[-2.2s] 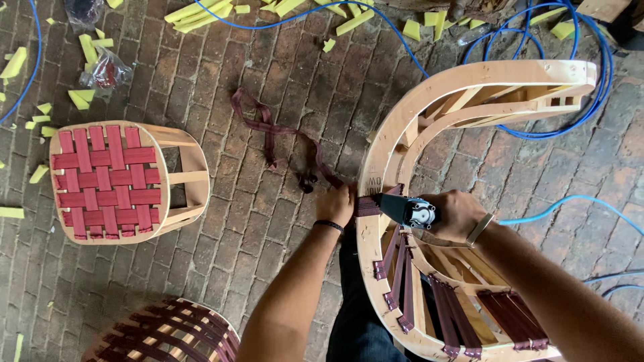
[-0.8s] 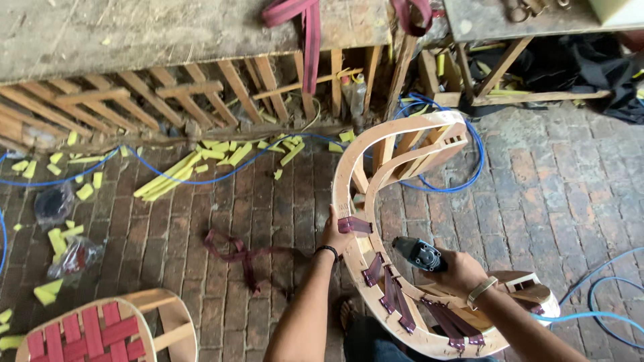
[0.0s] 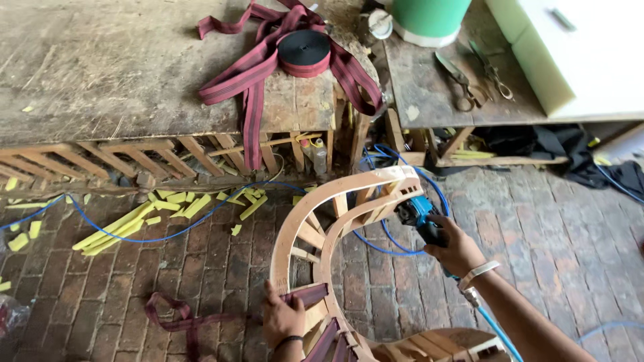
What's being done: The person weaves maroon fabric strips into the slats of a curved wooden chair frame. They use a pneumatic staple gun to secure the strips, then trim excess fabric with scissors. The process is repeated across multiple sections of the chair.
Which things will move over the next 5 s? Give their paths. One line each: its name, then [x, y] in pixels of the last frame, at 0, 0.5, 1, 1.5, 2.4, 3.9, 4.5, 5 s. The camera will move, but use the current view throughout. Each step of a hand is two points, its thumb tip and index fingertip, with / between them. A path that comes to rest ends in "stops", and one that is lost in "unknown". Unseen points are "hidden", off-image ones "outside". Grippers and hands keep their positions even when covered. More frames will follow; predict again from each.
blue pneumatic staple gun: [423, 219] [310, 107] [311, 109] [311, 109] [311, 109] [311, 109] [311, 110] [379, 222]
large brass-handled scissors: [460, 81] [460, 81] [461, 79] [459, 104] outside [262, 131] [247, 87] hidden
curved wooden chair frame: [327, 287] [321, 279] [325, 273] [330, 267] [326, 281] stops
long loose maroon webbing strip: [193, 322] [192, 299] [205, 284] [219, 269] [201, 311] [177, 285] [180, 281] [218, 278]
right hand: [427, 245]/[431, 214] [309, 122]/[296, 102] [469, 104]/[475, 92] [452, 122]/[459, 132] outside [257, 153]/[257, 161] [304, 128]/[313, 101] [374, 240]/[383, 235]

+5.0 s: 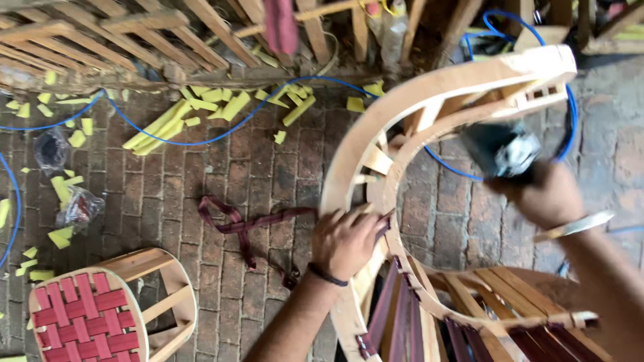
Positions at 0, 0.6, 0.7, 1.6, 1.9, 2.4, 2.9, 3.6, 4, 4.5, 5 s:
blue pneumatic staple gun: [505, 153] [412, 233] [408, 231] [402, 221] [402, 217] [401, 222] [421, 245] [400, 243] [392, 219] [398, 225] outside
long loose maroon webbing strip: [247, 226] [285, 223] [282, 227] [283, 234] [284, 235] [282, 233] [302, 211] [245, 236] [240, 231] [228, 225] [219, 216]
left hand: [379, 217]/[374, 212] [363, 190]/[365, 198] [359, 189]/[361, 199] [366, 198]/[366, 201] [368, 197]/[366, 200] [368, 198]/[367, 199] [389, 201]/[384, 205] [314, 199]/[303, 204] [318, 197]/[313, 199] [319, 192]/[317, 193] [340, 172]/[322, 174]
right hand: [489, 183]/[504, 173] [421, 251]/[418, 229] [416, 246]/[411, 220] [411, 236]/[417, 221] [416, 226]/[413, 211] [416, 230]/[413, 220] [433, 252]/[428, 239] [406, 264]/[399, 243] [402, 248]/[415, 235] [400, 253]/[411, 235] [349, 14]/outside

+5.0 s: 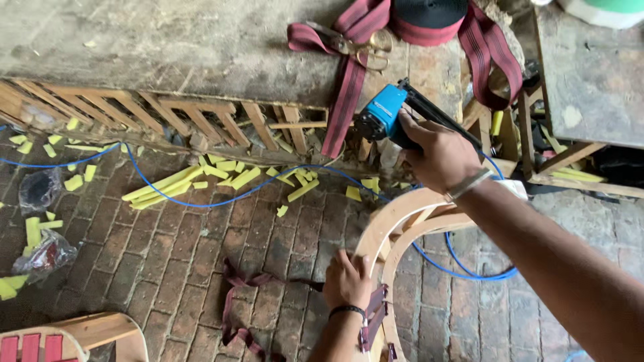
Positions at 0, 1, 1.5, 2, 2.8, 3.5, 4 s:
blue pneumatic staple gun: [408, 119] [381, 84] stops
large brass-handled scissors: [352, 47] [358, 38] [381, 45] [419, 186] outside outside outside
long loose maroon webbing strip: [252, 282] [244, 262] [243, 274] [242, 276] [266, 301] [273, 300] [275, 306]
left hand: [365, 254]/[346, 254] [362, 256]/[341, 252] [362, 254]/[346, 257] [361, 252]/[347, 252] [344, 267]/[343, 266] [337, 267]/[336, 262] [339, 273]/[337, 265]
right hand: [403, 153]/[397, 111] [386, 40]/[382, 28] [416, 54]/[415, 54] [414, 266]/[414, 267] outside outside outside

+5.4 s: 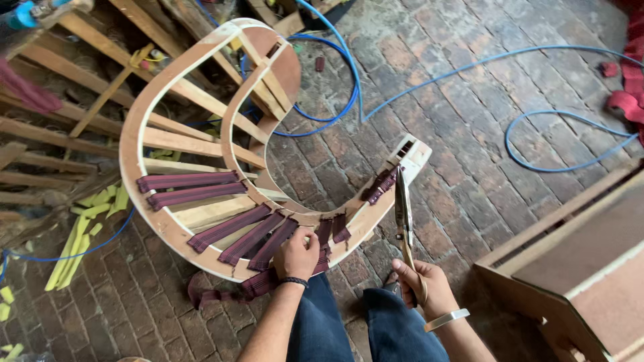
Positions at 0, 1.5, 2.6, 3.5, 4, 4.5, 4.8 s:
blue pneumatic staple gun: [25, 14] [25, 14] [25, 14] [25, 14] [25, 14] [158, 75] [225, 105]
large brass-handled scissors: [406, 233] [270, 201] [259, 200] [254, 200] stops
long loose maroon webbing strip: [241, 292] [116, 212] [109, 211] [80, 202] [82, 193] [99, 197] [160, 194]
left hand: [314, 234]/[311, 235] [159, 166]/[157, 167] [155, 169]/[156, 169] [113, 160]/[116, 154] [136, 152]/[137, 142] [151, 154]/[151, 149] [202, 155]/[206, 157]
right hand: [396, 262]/[403, 281] [291, 219]/[293, 213] [281, 217]/[282, 211] [144, 30]/[131, 2] [46, 38]/[41, 30] unknown

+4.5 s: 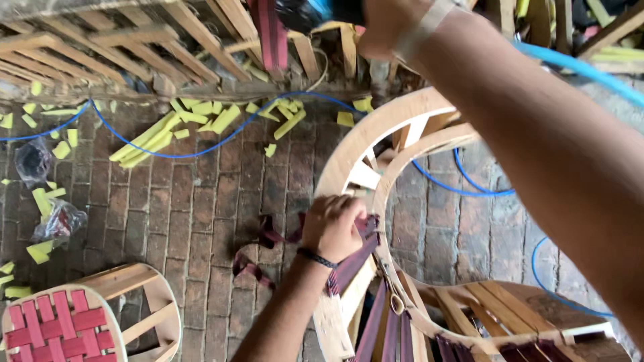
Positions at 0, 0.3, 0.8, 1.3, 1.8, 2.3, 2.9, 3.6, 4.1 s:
blue pneumatic staple gun: [410, 114] [453, 183] [398, 229] [395, 227] [392, 223] [393, 216] [399, 222] [415, 236] [418, 268]
long loose maroon webbing strip: [270, 237] [303, 218] [286, 219] [289, 228] [291, 231] [292, 233] [292, 232] [293, 217] [331, 213]
left hand: [352, 215]/[360, 214] [374, 205]/[374, 206] [361, 199]/[358, 203] [361, 200]/[364, 205] [362, 194]/[362, 201] [363, 198]/[366, 203] [362, 196]/[367, 204] [368, 203]/[363, 204] [344, 199]/[324, 206]

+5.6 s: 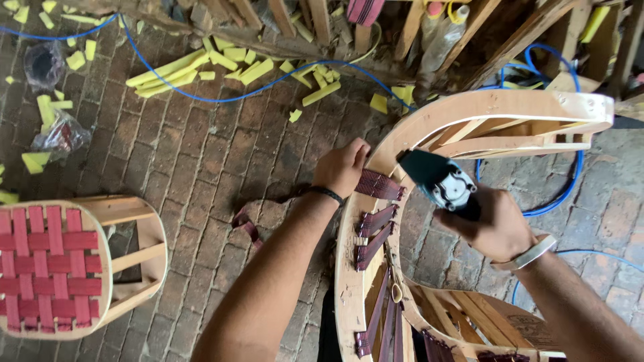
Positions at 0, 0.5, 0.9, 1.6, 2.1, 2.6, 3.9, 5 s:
blue pneumatic staple gun: [445, 185] outside outside hidden hidden hidden hidden hidden
large brass-handled scissors: [393, 279] [393, 279] [393, 279] [398, 266] [385, 268] [364, 271] [390, 320] outside
curved wooden chair frame: [396, 223] [396, 223] [396, 223] [396, 223] [396, 223] [396, 223] [397, 230] [367, 320]
long loose maroon webbing strip: [282, 199] [278, 193] [269, 194] [284, 219] [271, 220] [302, 267] [272, 243] [252, 337]
left hand: [365, 146]/[362, 149] [359, 145]/[355, 149] [357, 146]/[352, 152] [354, 142]/[348, 146] [364, 141]/[359, 143] [370, 133]/[371, 134] [368, 175]/[355, 171] outside/[282, 361]
right hand: [442, 217]/[450, 205] outside [487, 88]/[487, 80] [393, 284]/[399, 291] unknown

